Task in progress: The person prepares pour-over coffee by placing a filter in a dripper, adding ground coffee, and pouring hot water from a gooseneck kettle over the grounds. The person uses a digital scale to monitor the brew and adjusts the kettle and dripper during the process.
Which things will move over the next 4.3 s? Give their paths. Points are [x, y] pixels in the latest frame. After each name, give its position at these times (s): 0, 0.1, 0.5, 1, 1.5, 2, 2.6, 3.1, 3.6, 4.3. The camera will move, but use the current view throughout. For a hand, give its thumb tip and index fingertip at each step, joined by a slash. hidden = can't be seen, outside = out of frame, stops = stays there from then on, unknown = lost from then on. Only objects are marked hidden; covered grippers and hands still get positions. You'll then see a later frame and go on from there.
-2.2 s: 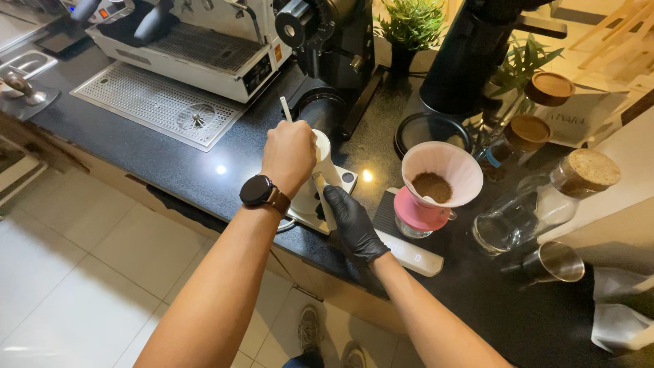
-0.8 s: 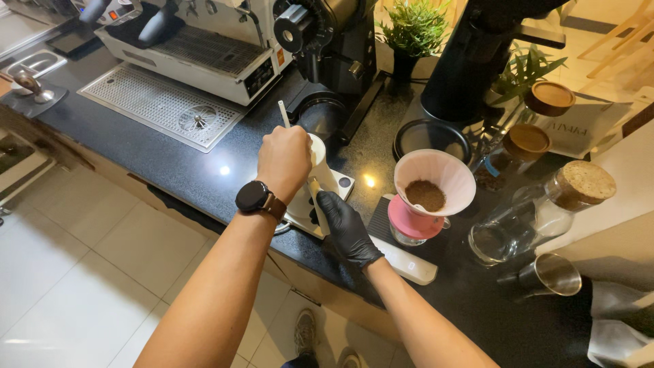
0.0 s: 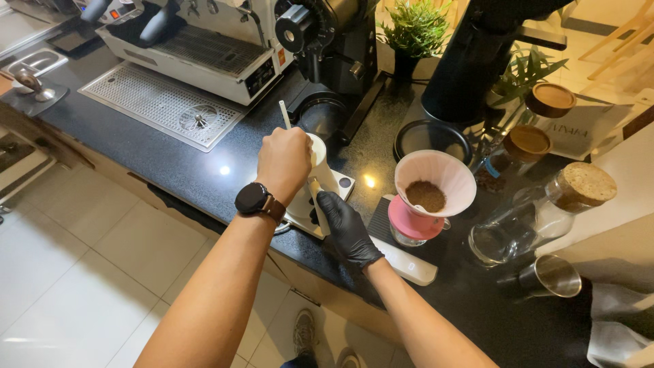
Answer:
left hand: [304, 148]/[305, 148] [305, 147]/[305, 149] [305, 148]/[307, 147] [306, 149]/[307, 147] [349, 189]/[353, 180] [348, 274]/[343, 232] [350, 289]/[347, 246] [346, 287]/[344, 262] [402, 229]/[397, 189] [405, 228]/[402, 206]
right hand: [322, 197]/[314, 205] [322, 197]/[314, 206] [322, 196]/[315, 207] [375, 275]/[373, 269] [416, 266]/[417, 261] [421, 297]/[440, 279] [422, 310]/[449, 284] [435, 315]/[450, 294] [424, 236]/[441, 215] [414, 234]/[433, 210]

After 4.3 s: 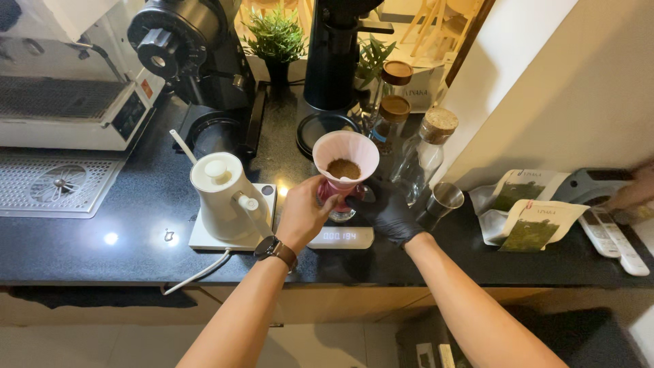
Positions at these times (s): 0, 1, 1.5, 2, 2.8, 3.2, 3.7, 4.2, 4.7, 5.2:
left hand: [340, 198]/[330, 181] [391, 281]/[386, 269] [386, 273]/[368, 264] [321, 252]/[310, 234] [323, 266]/[298, 231] [322, 266]/[296, 230] [322, 267]/[297, 231] [318, 278]/[299, 239] [316, 279]/[311, 273] [311, 272]/[299, 272]
right hand: [348, 201]/[355, 176] [356, 270]/[345, 265] [374, 260]/[361, 266] [348, 262]/[354, 252] [361, 266]/[380, 226] [360, 266]/[378, 226] [361, 267]/[380, 228] [364, 273]/[384, 241] [362, 286]/[367, 269] [362, 284]/[366, 270]

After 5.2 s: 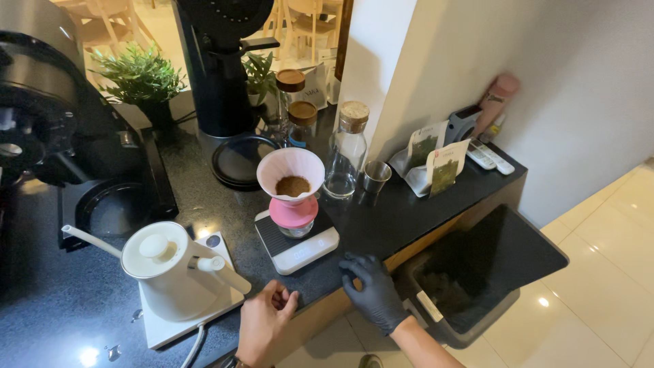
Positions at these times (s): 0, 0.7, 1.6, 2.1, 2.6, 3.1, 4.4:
left hand: [296, 293]/[284, 300] [289, 298]/[277, 312] [266, 321]/[249, 318] [261, 326]/[232, 318] stops
right hand: [346, 278]/[343, 264] [346, 254]/[347, 253] [206, 256]/[207, 280] [205, 254]/[207, 278] [207, 253]/[212, 277] stops

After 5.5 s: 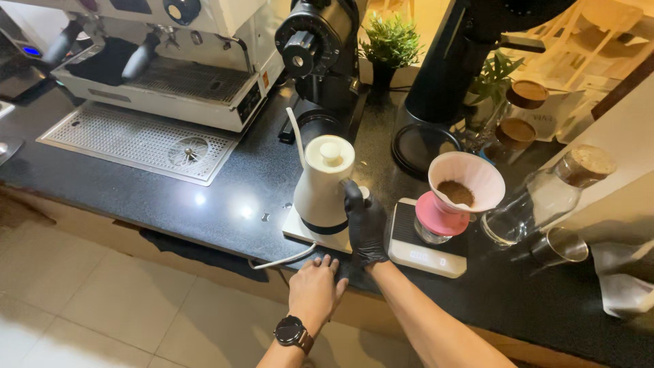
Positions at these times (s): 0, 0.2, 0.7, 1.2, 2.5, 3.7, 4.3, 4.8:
white gooseneck kettle: [325, 185] [328, 165] [404, 164] [610, 231] [597, 282] [617, 275] [607, 266] [618, 285]
left hand: [344, 282]/[334, 261] [340, 283]/[332, 261] [366, 262]/[363, 261] [391, 263]/[386, 235] [398, 266]/[386, 269] [392, 281]/[395, 242] [393, 279]/[380, 279] [394, 278]/[380, 279]
right hand: [351, 185]/[344, 201] [355, 159]/[352, 170] [478, 160]/[463, 181] outside outside outside outside outside

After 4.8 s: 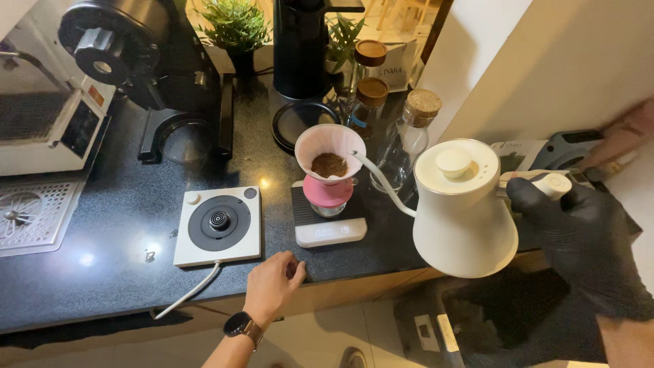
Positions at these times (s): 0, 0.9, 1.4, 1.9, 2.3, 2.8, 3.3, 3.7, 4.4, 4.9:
white gooseneck kettle: [463, 210] [462, 210] [457, 193] [439, 212] [434, 218] [413, 248] [421, 248] [420, 228] [415, 234] [426, 256]
left hand: [305, 265]/[294, 271] [303, 264]/[293, 270] [303, 265]/[292, 271] [335, 273]/[326, 269] [340, 273]/[328, 269] [342, 276]/[330, 271] [339, 277]/[327, 274] stops
right hand: [522, 188]/[517, 185] [519, 188]/[518, 193] [514, 171]/[514, 187] [493, 189]/[490, 190] [484, 200]/[484, 201] [460, 227]/[462, 229] [463, 225]/[469, 222] [467, 204]/[471, 224] [466, 212]/[466, 221] [471, 232]/[473, 236]

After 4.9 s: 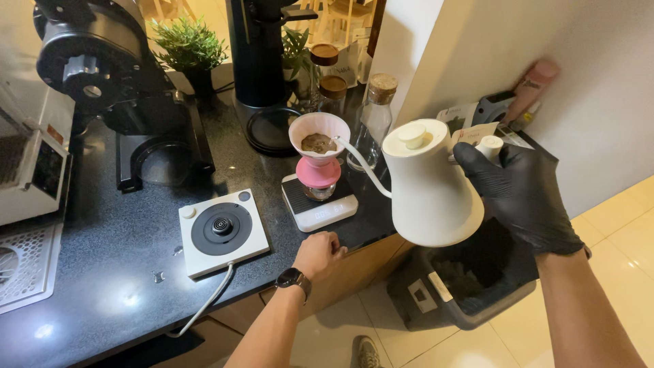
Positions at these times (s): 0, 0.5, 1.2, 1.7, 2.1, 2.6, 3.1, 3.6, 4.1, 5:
white gooseneck kettle: [430, 184] [426, 166] [414, 169] [428, 178] [423, 169] [421, 178] [430, 172] [425, 164] [429, 164] [389, 171]
right hand: [461, 152]/[460, 159] [457, 137]/[461, 145] [448, 138]/[450, 151] [456, 144]/[458, 147] [456, 141]/[458, 149] [452, 146]/[452, 151] [459, 141]/[456, 147] [450, 134]/[452, 146] [465, 135]/[458, 140] [455, 168]/[446, 178]

